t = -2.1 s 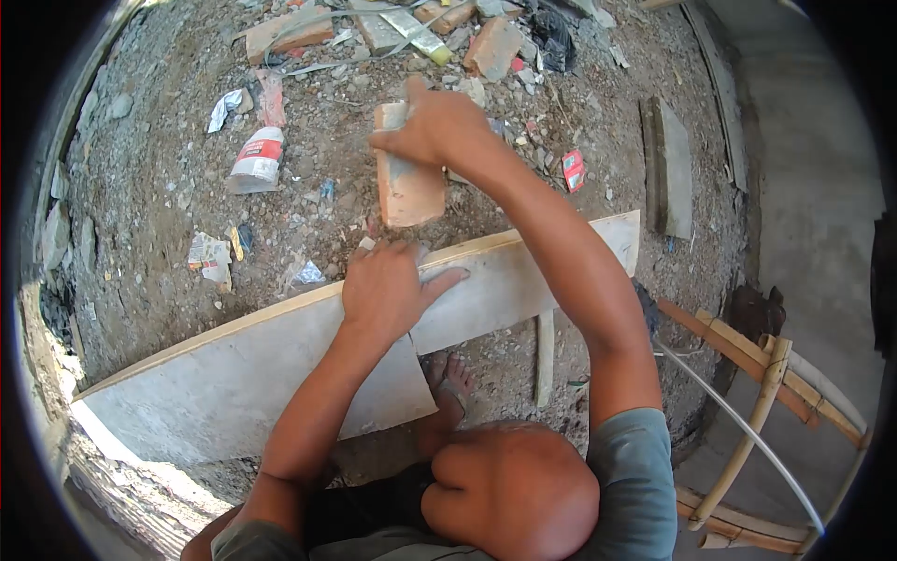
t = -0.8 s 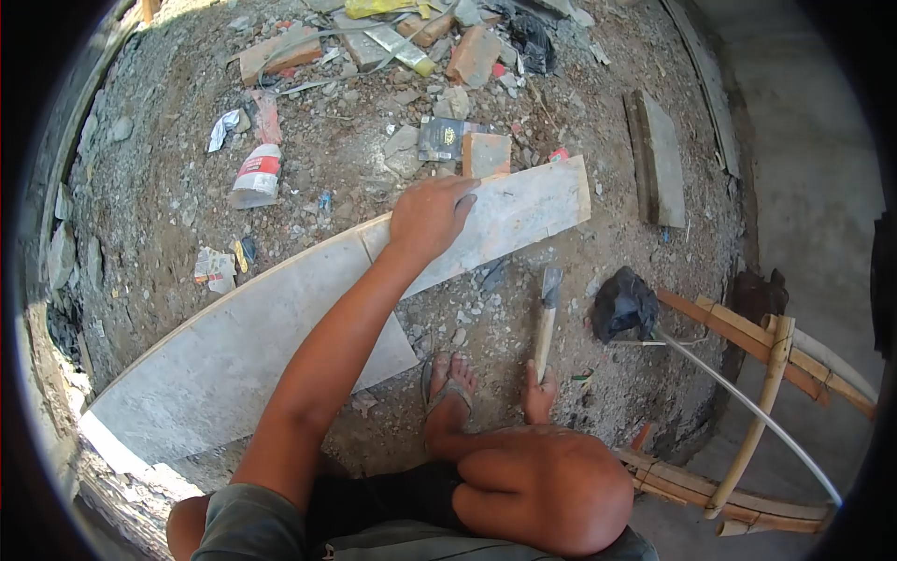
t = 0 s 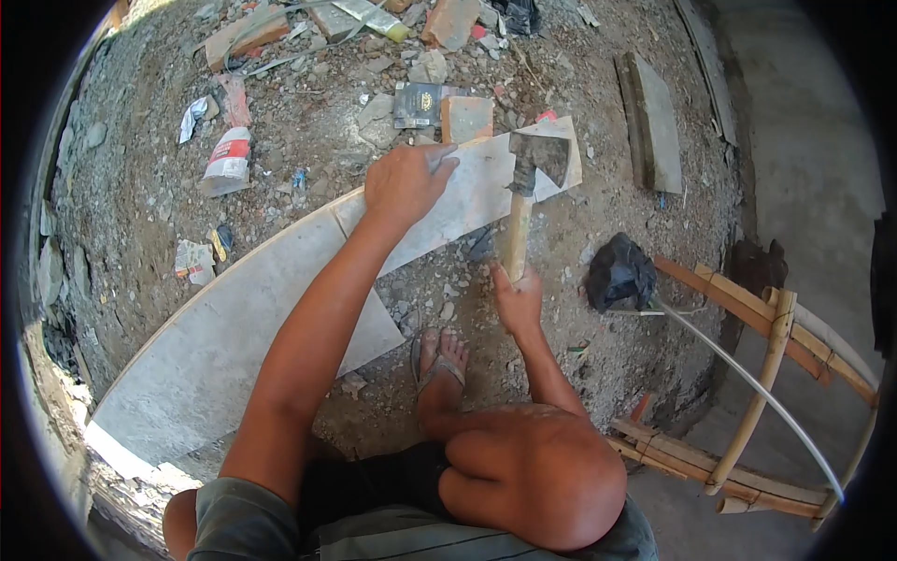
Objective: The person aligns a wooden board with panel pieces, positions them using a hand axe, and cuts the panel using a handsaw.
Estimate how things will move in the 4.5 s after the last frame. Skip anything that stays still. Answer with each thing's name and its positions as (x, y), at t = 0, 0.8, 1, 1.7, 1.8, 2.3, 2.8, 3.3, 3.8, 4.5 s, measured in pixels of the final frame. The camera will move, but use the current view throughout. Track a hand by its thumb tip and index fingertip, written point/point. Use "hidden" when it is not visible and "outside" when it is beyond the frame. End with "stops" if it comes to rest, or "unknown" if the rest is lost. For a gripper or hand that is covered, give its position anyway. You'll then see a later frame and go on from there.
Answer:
wooden board with attached panels: (320, 266) (320, 266) (320, 266) (320, 266) (320, 266) (360, 266) (323, 299) (134, 428) (197, 233) (236, 228)
red clay brick: (467, 122) (467, 122) (467, 122) (467, 122) (467, 122) (467, 122) (467, 122) (467, 122) (467, 122) (470, 144)
hand axe with wooden handle: (520, 217) (526, 210) (623, 294) (521, 274) (542, 298) (545, 318) stops
left hand: (455, 167)/(450, 152) (450, 165)/(445, 152) (451, 166)/(445, 153) (463, 177)/(457, 152) (455, 179)/(447, 151) (358, 194)/(350, 166) (346, 251)/(317, 243) (298, 290)/(216, 243) (306, 245)/(298, 224) (319, 247)/(294, 208)
right hand: (496, 270)/(498, 273) (505, 276)/(507, 281) (521, 269)/(521, 273) (501, 320)/(510, 315) (525, 336)/(544, 330) (559, 335)/(567, 328) (534, 314)/(542, 305) (378, 305)/(379, 261) (409, 254)/(395, 229) (452, 188)/(502, 160)

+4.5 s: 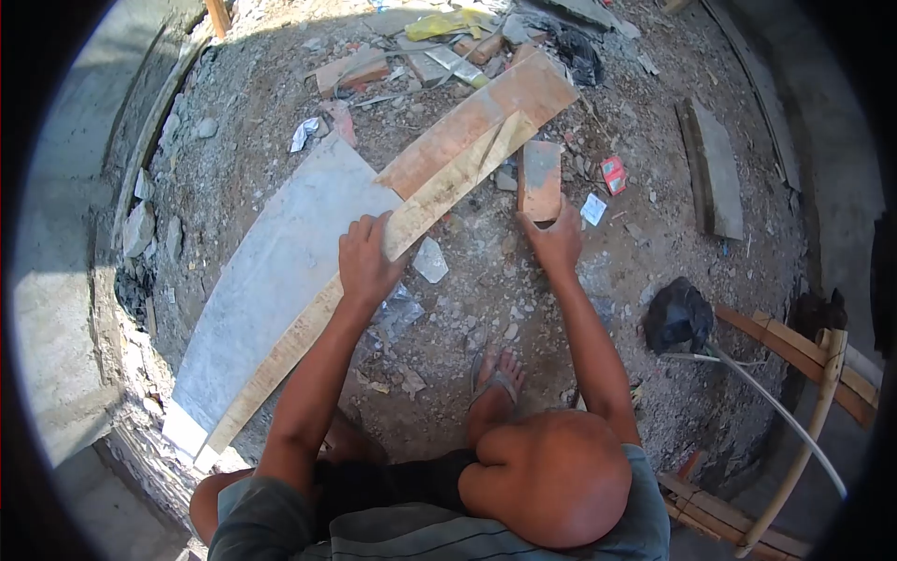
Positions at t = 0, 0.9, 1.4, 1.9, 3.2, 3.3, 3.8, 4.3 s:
wooden board with attached panels: (341, 217) (335, 303) (358, 282) (367, 284) (391, 267) stops
red clay brick: (540, 181) (525, 226) (516, 252) (512, 272) (505, 272) (504, 272) (504, 272) hidden
left hand: (406, 250)/(389, 215) (407, 349)/(399, 299) (373, 351)/(365, 304) (369, 365)/(365, 317) (515, 253)/(524, 201) (511, 252)/(520, 200) (518, 256)/(527, 203) (518, 253)/(525, 197)
right hand: (523, 218)/(567, 196) (495, 287)/(473, 253) (499, 279)/(541, 244) (513, 274)/(512, 258) (578, 494)/(587, 501) (557, 502)/(568, 507) (550, 511)/(563, 515) (534, 506)/(559, 510)

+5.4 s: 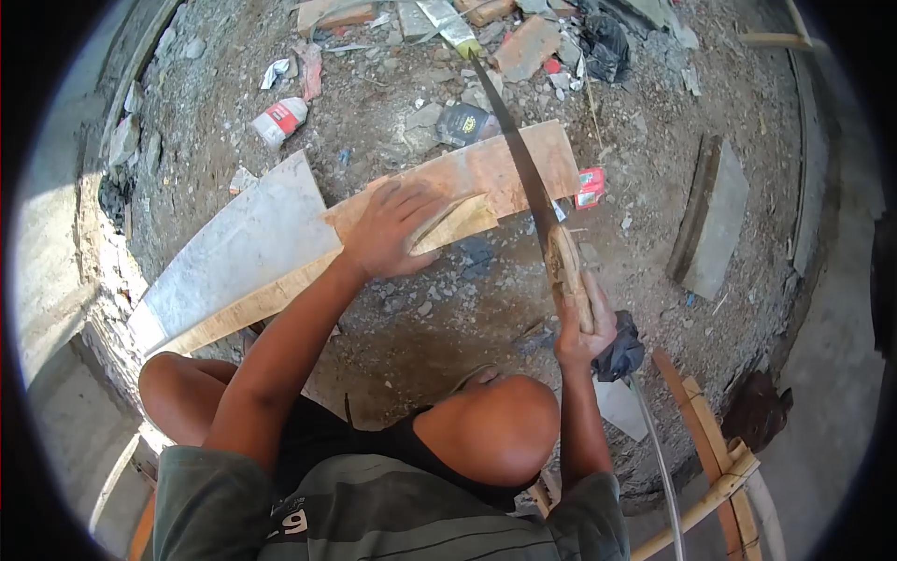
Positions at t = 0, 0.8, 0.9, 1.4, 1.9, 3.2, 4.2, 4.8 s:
handsaw with wooden handle: (541, 210) (513, 249) (517, 257) (513, 257) (512, 255) (513, 261) (505, 241) (493, 208)
left hand: (429, 253)/(442, 197) (434, 254)/(438, 204) (436, 240)/(434, 202) (466, 153)/(449, 148) stops
right hand: (568, 297)/(586, 271) (529, 323)/(538, 316) (529, 329)/(540, 326) (520, 331)/(528, 331) (522, 326)/(530, 329) (520, 327)/(528, 335) (518, 323)/(526, 332) (504, 270)/(515, 285)

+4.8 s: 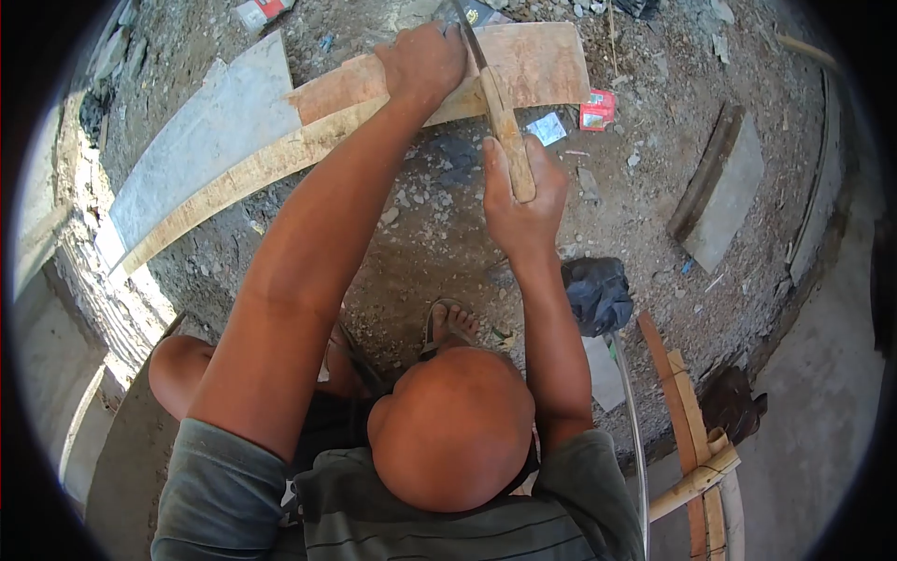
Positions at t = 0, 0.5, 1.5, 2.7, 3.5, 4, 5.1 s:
handsaw with wooden handle: (482, 67) (486, 78) (497, 160) (495, 112) (508, 173) (502, 100) (511, 176)
right hand: (487, 146)/(499, 168) (493, 171)/(501, 188) (500, 242)/(507, 250) (497, 203)/(504, 206) (506, 271)/(514, 270) (498, 181)/(506, 198) (517, 272)/(521, 284)

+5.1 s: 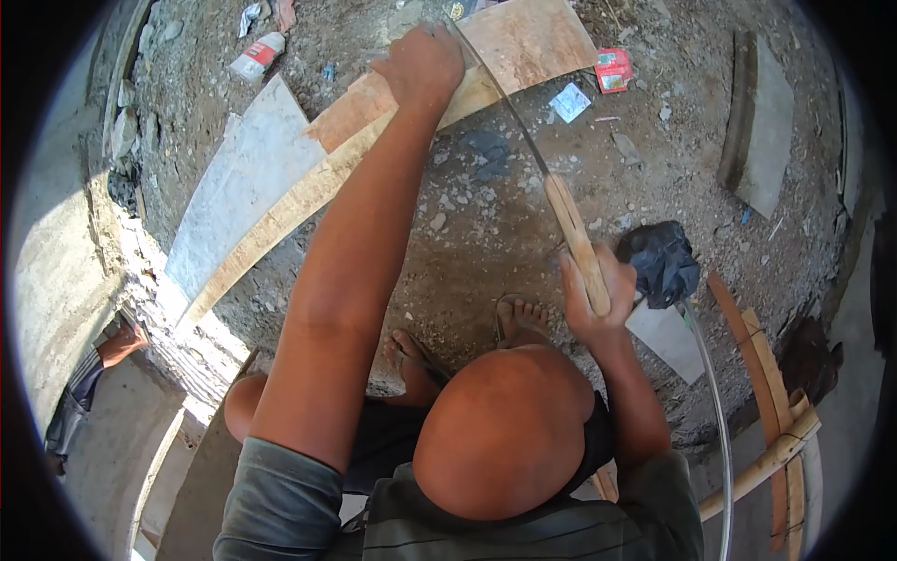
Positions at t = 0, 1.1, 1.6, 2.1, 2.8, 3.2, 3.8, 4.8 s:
handsaw with wooden handle: (537, 157) (527, 121) (487, 75) (480, 63) (566, 219) (570, 232) (488, 104) (476, 92)
right hand: (565, 254)/(572, 267) (542, 214)/(552, 226) (516, 155)/(529, 167) (515, 150)/(524, 161) (581, 304)/(591, 315) (590, 300)/(592, 301) (541, 192)/(553, 205) (539, 184)/(551, 187)

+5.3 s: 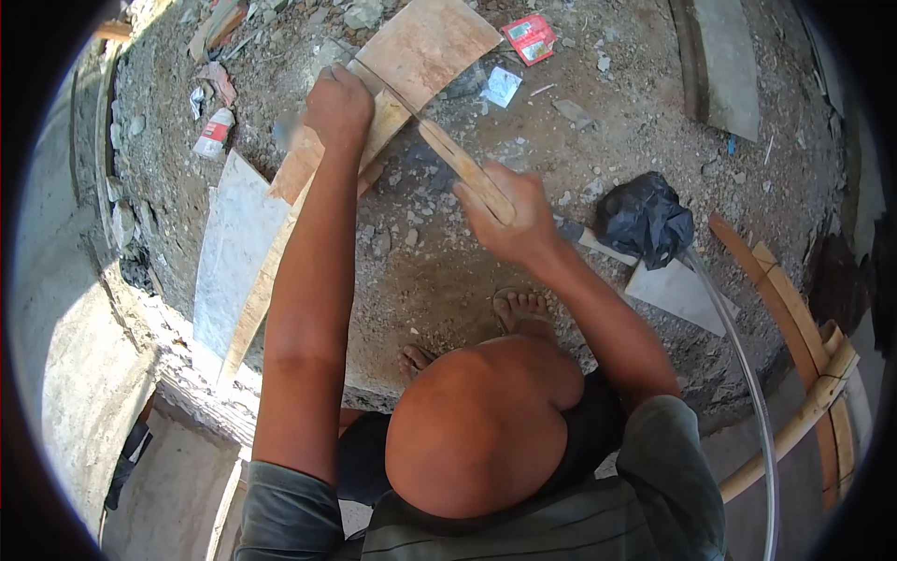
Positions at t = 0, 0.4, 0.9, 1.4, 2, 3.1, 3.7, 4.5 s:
handsaw with wooden handle: (415, 116) (521, 215) (513, 230) stops
gray rectangular slab with wooden edge: (719, 60) (719, 60) (719, 60) (713, 39) (658, 16) (626, 56) (541, 46) (536, 50)
left hand: (339, 67)/(341, 74) (340, 65)/(338, 75) (343, 65)/(336, 72) (348, 58)/(345, 69) (352, 50)/(346, 61) (345, 58)/(340, 58) (334, 60)/(326, 59) (379, 153)/(343, 121)
right hand: (460, 191)/(474, 192) (560, 295)/(573, 296) (670, 125)/(690, 117) (728, 86)/(759, 113) (661, 60)/(681, 81) (703, 113)/(712, 153) (514, 186)/(533, 168) (555, 182)/(610, 121)

